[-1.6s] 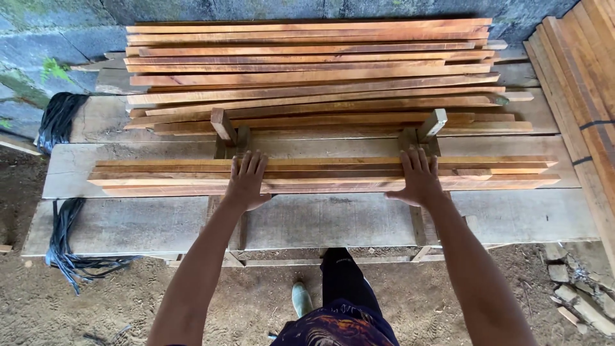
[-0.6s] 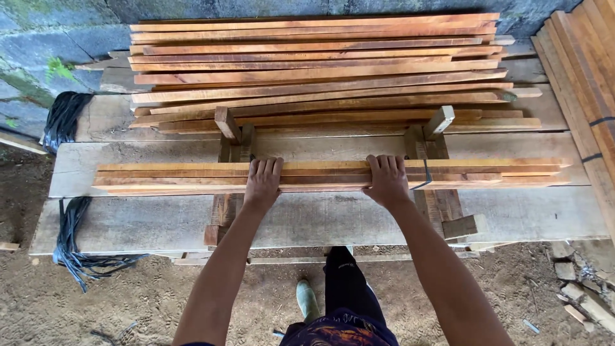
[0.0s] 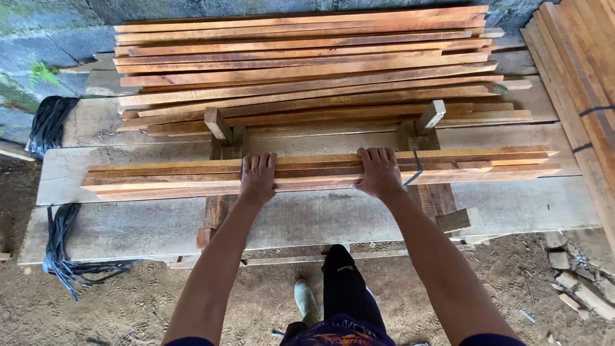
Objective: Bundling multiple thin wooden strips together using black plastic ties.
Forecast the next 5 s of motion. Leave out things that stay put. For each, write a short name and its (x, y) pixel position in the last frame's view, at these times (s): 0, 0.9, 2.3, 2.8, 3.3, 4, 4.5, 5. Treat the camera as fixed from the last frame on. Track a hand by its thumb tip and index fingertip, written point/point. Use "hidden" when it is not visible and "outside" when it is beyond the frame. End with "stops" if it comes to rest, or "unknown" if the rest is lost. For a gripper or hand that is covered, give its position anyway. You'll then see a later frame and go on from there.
bundle of wooden strips with black ties: (322, 172) (328, 171) (334, 169) (347, 168) (345, 166) (345, 167) (336, 172) (337, 177)
left hand: (271, 190)/(273, 157) (296, 184)/(304, 153) (356, 186)/(360, 149) (443, 183)/(440, 143) (442, 179)/(445, 147) (442, 179)/(445, 148) (358, 188)/(358, 149) (330, 194)/(327, 156)
right hand: (359, 183)/(360, 152) (362, 181)/(360, 151) (482, 178)/(482, 146) (484, 175)/(483, 145) (500, 175)/(482, 142) (482, 172)/(482, 146) (478, 175)/(478, 150) (404, 198)/(404, 153)

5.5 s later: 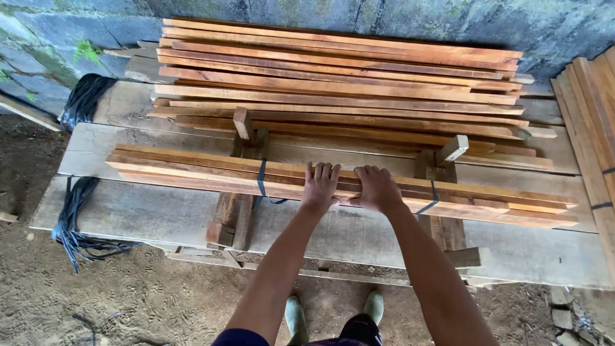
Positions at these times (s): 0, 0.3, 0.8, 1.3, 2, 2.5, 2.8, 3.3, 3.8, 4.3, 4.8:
left hand: (331, 199)/(336, 165) (331, 201)/(335, 168) (315, 185)/(333, 163) (218, 188)/(220, 152) (234, 188)/(233, 153) (186, 157)/(181, 142) (121, 145)/(145, 141) (154, 157)/(166, 150) (147, 153)/(162, 150) (153, 145)/(161, 144) (183, 156)/(184, 153)
right hand: (349, 206)/(358, 174) (346, 207)/(356, 176) (345, 203)/(354, 171) (347, 183)/(360, 173) (259, 186)/(279, 161) (260, 186)/(283, 161) (231, 188)/(245, 153) (181, 182)/(191, 150) (181, 178)/(192, 153) (185, 177)/(194, 152) (206, 184)/(201, 150)

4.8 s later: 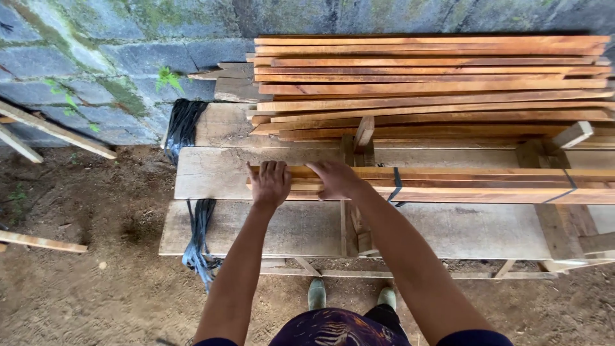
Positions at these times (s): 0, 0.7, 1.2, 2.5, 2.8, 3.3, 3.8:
bundle of wooden strips with black ties: (480, 185) (476, 185) (460, 184) (453, 186) (460, 188) (461, 196) (464, 197)
left hand: (285, 171)/(283, 167) (368, 185)/(352, 162) (400, 197)/(403, 164) (418, 199)/(400, 170) (431, 201)/(409, 172) (433, 210)/(408, 184) (437, 206)/(414, 178)
right hand: (320, 197)/(309, 163) (399, 200)/(406, 166) (448, 195)/(439, 163) (507, 200)/(510, 171) (505, 202)/(509, 172) (506, 214)/(511, 184) (509, 208)/(508, 179)

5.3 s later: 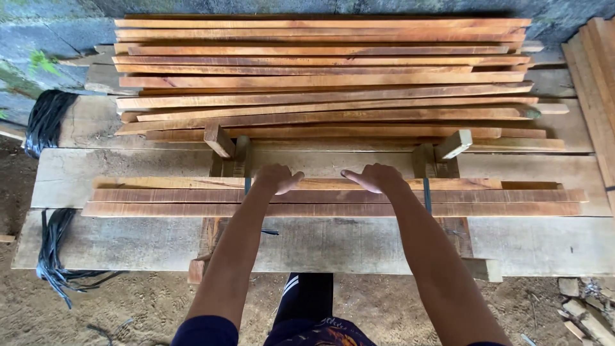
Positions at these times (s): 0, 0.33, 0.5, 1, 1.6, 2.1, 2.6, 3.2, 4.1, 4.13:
bundle of wooden strips with black ties: (332, 197) (332, 193) (332, 194) (340, 202) (341, 201) (343, 198) (340, 190) (340, 171) stops
left hand: (304, 176)/(286, 186) (300, 172)/(282, 181) (295, 171)/(282, 180) (321, 202)/(314, 177) (274, 213)/(288, 186) (274, 207)/(288, 181) (277, 200)/(289, 168) (266, 181)/(279, 150) (294, 187)/(299, 147) (292, 189)/(297, 148)
right hand: (342, 175)/(370, 193) (344, 168)/(369, 186) (352, 167)/(367, 185) (331, 206)/(339, 177) (396, 215)/(392, 183) (396, 214)/(391, 181) (397, 204)/(392, 170) (400, 196)/(405, 149) (366, 199)/(362, 150) (368, 200)/(364, 150)

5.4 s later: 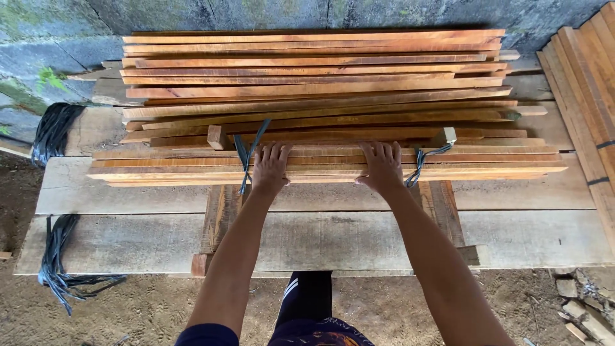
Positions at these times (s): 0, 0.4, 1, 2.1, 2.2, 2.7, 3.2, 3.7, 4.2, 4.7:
bundle of wooden strips with black ties: (327, 164) (329, 163) (327, 166) (331, 201) (331, 194) (330, 183) (326, 183) (325, 179) stops
left hand: (285, 183)/(288, 146) (285, 179)/(285, 149) (286, 185)/(283, 155) (295, 213)/(288, 181) (292, 200)/(287, 172) (289, 188)/(280, 166) (288, 180)/(280, 165) (286, 178)/(280, 162) stops
right hand: (360, 182)/(361, 145) (362, 177)/(363, 146) (367, 180)/(367, 152) (367, 217)/(369, 176) (366, 203)/(372, 168) (361, 183)/(370, 163) (363, 180)/(368, 160) (367, 177)/(369, 158) stops

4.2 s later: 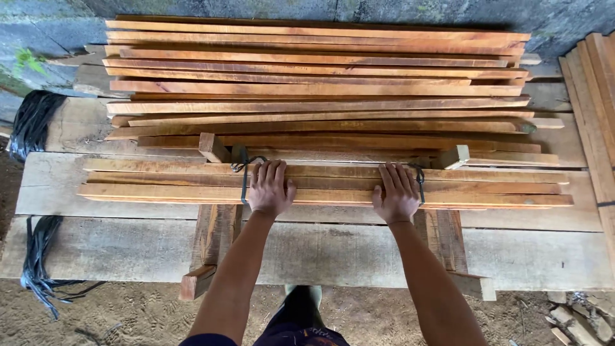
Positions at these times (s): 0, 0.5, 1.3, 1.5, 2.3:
bundle of wooden strips with black ties: (327, 185) (329, 183) (335, 190) (339, 194) (339, 204)
left hand: (289, 181)/(284, 163) (289, 182)/(284, 162) (309, 214)/(306, 215) (293, 199)/(288, 211) (272, 194)/(278, 199)
right hand: (377, 185)/(380, 164) (377, 186)/(381, 165) (360, 172)/(370, 176) (350, 167)/(354, 170) (361, 215)/(377, 202)

